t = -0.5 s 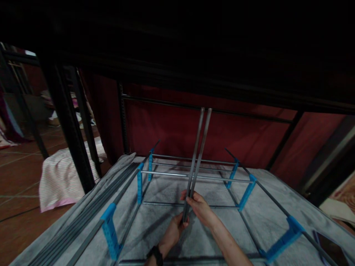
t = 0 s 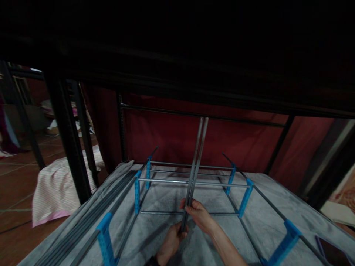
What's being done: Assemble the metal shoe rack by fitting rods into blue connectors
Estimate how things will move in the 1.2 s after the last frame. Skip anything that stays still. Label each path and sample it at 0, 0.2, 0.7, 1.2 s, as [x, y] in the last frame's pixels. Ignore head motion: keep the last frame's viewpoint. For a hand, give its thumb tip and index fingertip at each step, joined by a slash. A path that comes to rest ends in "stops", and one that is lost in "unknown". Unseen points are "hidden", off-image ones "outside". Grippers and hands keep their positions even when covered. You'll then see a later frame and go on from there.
left hand: [186, 237]/[188, 233] [186, 237]/[188, 233] [183, 242]/[189, 234] [175, 236]/[181, 228]

